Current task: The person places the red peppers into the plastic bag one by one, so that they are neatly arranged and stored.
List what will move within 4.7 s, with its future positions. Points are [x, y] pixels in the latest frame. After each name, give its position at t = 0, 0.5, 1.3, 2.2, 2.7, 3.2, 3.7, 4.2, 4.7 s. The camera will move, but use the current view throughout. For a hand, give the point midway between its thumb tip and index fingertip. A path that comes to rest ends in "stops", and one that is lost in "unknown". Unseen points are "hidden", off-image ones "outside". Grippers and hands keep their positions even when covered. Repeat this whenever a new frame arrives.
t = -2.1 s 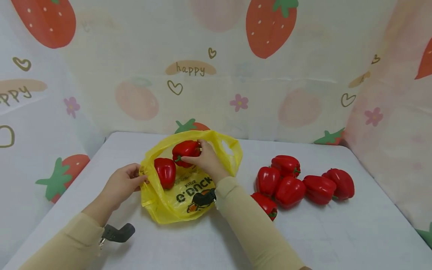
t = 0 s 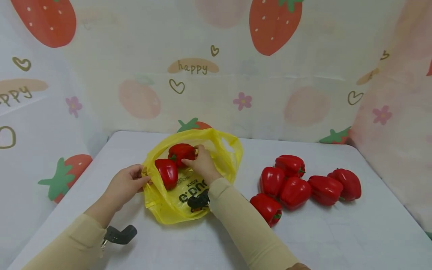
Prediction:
right hand: [189, 151] [188, 152] [188, 151] [194, 145] [212, 142] [237, 151] [257, 166] [264, 185] [266, 197]

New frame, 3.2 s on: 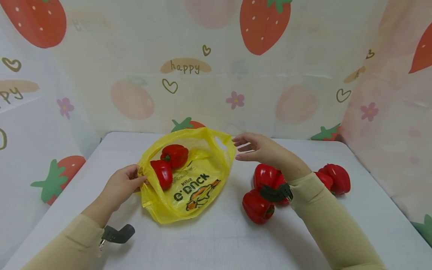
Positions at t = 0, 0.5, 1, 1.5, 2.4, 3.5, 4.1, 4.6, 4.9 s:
red bell pepper: [258, 206] [258, 206] [258, 206] [258, 206] [253, 211] [251, 211] [249, 209] [243, 192] [231, 179]
right hand: [230, 149] [249, 163] [256, 181] [258, 193] [259, 201] [250, 202] [248, 199] [243, 186] [232, 175]

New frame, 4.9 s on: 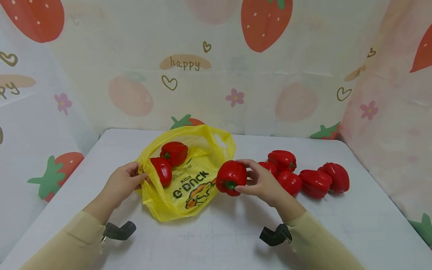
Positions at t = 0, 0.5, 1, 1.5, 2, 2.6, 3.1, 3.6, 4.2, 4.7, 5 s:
red bell pepper: [231, 178] [211, 159] [196, 156] [190, 156] [184, 160] [183, 164] [182, 166] stops
right hand: [232, 173] [212, 155] [197, 150] [190, 150] [186, 154] [185, 158] [183, 161] [184, 161] [186, 155] [197, 149] [208, 146]

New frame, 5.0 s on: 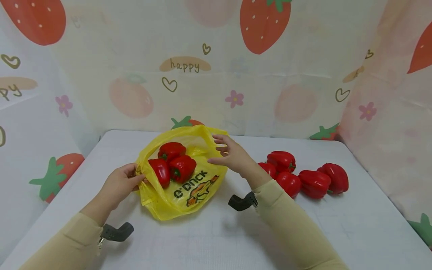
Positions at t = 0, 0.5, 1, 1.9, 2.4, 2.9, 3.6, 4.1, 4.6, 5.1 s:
red bell pepper: [267, 170] [267, 170] [267, 170] [259, 183] [250, 190] [247, 193] [244, 199] [240, 202] stops
right hand: [208, 147] [231, 147] [254, 154] [256, 169] [253, 179] [254, 183] [251, 189] [249, 191] [241, 192] [238, 192]

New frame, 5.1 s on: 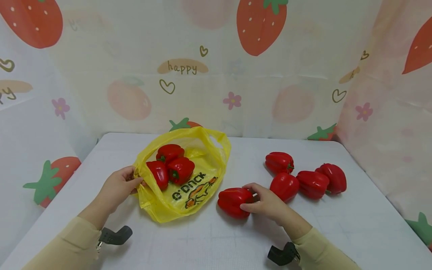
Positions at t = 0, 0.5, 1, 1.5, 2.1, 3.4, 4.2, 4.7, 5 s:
red bell pepper: [235, 202] [233, 203] [233, 203] [236, 187] [231, 174] [199, 146] [193, 144] stops
right hand: [237, 193] [236, 193] [235, 193] [238, 181] [233, 169] [201, 143] [195, 141] [196, 143] [195, 147]

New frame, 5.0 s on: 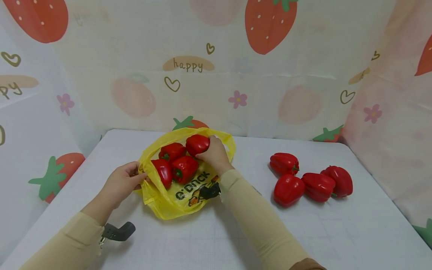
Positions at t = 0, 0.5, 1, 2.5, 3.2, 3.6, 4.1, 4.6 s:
right hand: [199, 146] [201, 149] [201, 150] [226, 144] [266, 156] [283, 169] [287, 180] [284, 183]

